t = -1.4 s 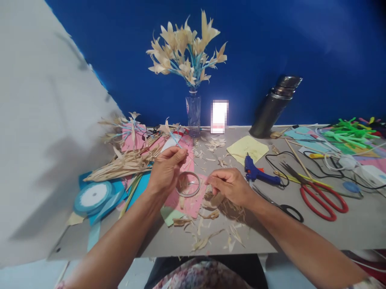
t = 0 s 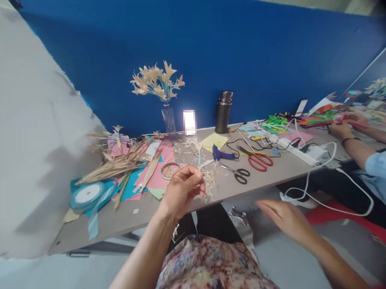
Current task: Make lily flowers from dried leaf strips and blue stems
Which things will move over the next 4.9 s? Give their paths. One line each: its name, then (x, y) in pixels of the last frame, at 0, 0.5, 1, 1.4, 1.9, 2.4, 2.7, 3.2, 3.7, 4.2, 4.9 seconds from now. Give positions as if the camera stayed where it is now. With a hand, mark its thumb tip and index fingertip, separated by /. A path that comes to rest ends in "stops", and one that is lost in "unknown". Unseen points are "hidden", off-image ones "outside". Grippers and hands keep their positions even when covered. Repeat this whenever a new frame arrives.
dried-leaf lily with blue stem: (200, 155) (213, 166) (219, 157) (213, 161) (216, 159) (203, 148) (195, 135) (187, 139) (193, 148) (189, 151) (180, 147)
left hand: (205, 173)/(198, 180) (214, 188)/(205, 192) (200, 191)/(196, 204) (207, 172)/(206, 165) unknown
right hand: (258, 207)/(259, 214) (206, 172)/(209, 180) (217, 155)/(217, 165) (210, 163)/(209, 171) (215, 161)/(212, 169) (202, 144)/(201, 150) (192, 139)/(191, 145) (184, 152)/(186, 155) (191, 151)/(190, 153) (191, 153)/(190, 155) (187, 160)/(186, 162)

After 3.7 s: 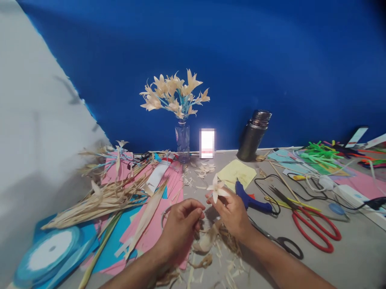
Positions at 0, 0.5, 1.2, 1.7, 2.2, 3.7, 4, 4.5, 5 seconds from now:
dried-leaf lily with blue stem: (214, 192) (208, 197) (194, 188) (190, 188) (190, 184) (191, 181) (195, 181) (194, 183) (189, 183)
left hand: (207, 210)/(204, 209) (205, 207)/(203, 212) (204, 207)/(198, 206) (203, 206)/(195, 211) (198, 201)/(191, 205) (187, 176)/(189, 168) (194, 184)/(198, 177) (188, 182)/(192, 187) (189, 181)/(188, 183)
right hand: (211, 197)/(209, 200) (211, 200)/(208, 203) (203, 211)/(201, 215) (203, 216)/(199, 218) (211, 198)/(210, 202) (217, 182)/(218, 185) (209, 190)/(210, 192) (214, 186)/(213, 188) (216, 182)/(217, 184)

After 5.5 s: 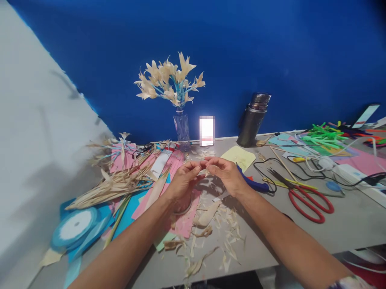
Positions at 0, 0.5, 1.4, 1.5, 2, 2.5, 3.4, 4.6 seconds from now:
dried-leaf lily with blue stem: (203, 170) (204, 177) (193, 167) (190, 166) (190, 166) (197, 176) (200, 176) (188, 166)
left hand: (204, 167)/(200, 171) (208, 175)/(205, 175) (195, 171)/(195, 169) (191, 169)/(192, 169) (191, 170)/(189, 167) (200, 174)/(198, 172) (201, 175)/(199, 174) (189, 168)/(191, 167)
right hand: (207, 166)/(206, 167) (206, 168)/(204, 164) (212, 165)/(210, 167) (212, 165)/(209, 168) (213, 165)/(210, 169) (204, 173)/(205, 179) (205, 175)/(206, 179) (212, 166)/(210, 170)

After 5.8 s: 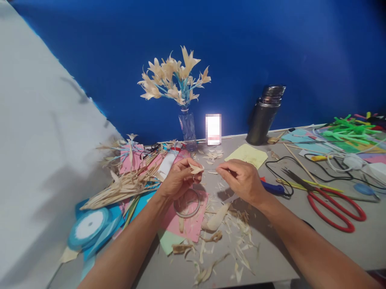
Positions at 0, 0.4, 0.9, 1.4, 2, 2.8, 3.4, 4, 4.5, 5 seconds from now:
dried-leaf lily with blue stem: (196, 170) (197, 170) (197, 171) (197, 170) (198, 172) (198, 173) (200, 163) (200, 165) stops
left hand: (199, 169)/(197, 168) (197, 176)/(200, 168) (196, 175)/(200, 169) (199, 174)/(201, 169) (202, 174)/(202, 170) (196, 173)/(203, 169) (205, 170)/(200, 170) (208, 169)/(201, 174) (207, 173)/(206, 169) (207, 172)/(202, 175)
right hand: (219, 169)/(218, 174) (218, 168)/(218, 173) (219, 169)/(217, 173) (219, 168)/(217, 172) (220, 169)/(218, 175) (215, 173)/(215, 177) (205, 178)/(208, 185) stops

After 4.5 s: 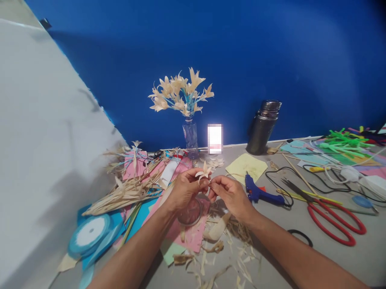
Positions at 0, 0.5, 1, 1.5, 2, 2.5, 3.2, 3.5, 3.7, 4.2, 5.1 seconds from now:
dried-leaf lily with blue stem: (205, 173) (205, 174) (208, 175) (205, 173) (207, 174) (206, 174) (208, 174) (210, 178) (214, 179) (212, 180) (205, 169)
left hand: (211, 182)/(209, 177) (211, 180)/(206, 183) (212, 180)/(208, 184) (209, 176)/(206, 178) (212, 178)/(209, 181) (211, 178)/(209, 180) (214, 180)/(212, 185) (216, 183)/(215, 186) (216, 184)/(217, 181) (214, 183)/(213, 185) (212, 179)/(209, 182)
right hand: (210, 183)/(210, 190) (209, 185)/(208, 193) (210, 182)/(209, 190) (211, 185)/(204, 184) (211, 184)/(207, 189) (211, 186)/(206, 188) (210, 184)/(210, 192) (212, 183)/(211, 188) (212, 183)/(212, 187) (212, 183)/(212, 185) (212, 185)/(211, 189)

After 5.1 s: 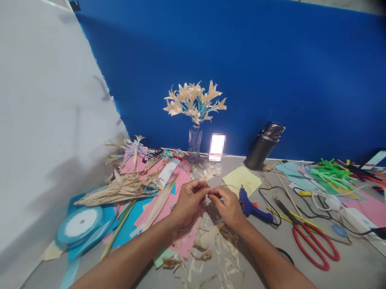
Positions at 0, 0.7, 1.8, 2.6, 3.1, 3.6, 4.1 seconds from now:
dried-leaf lily with blue stem: (206, 177) (208, 178) (201, 179) (210, 201) (211, 203) (212, 196) (209, 189)
left hand: (213, 189)/(209, 191) (213, 190)/(211, 191) (210, 191)/(211, 191) (207, 206)/(215, 201) (206, 204)/(217, 202) (210, 199)/(217, 200) (209, 194)/(214, 196)

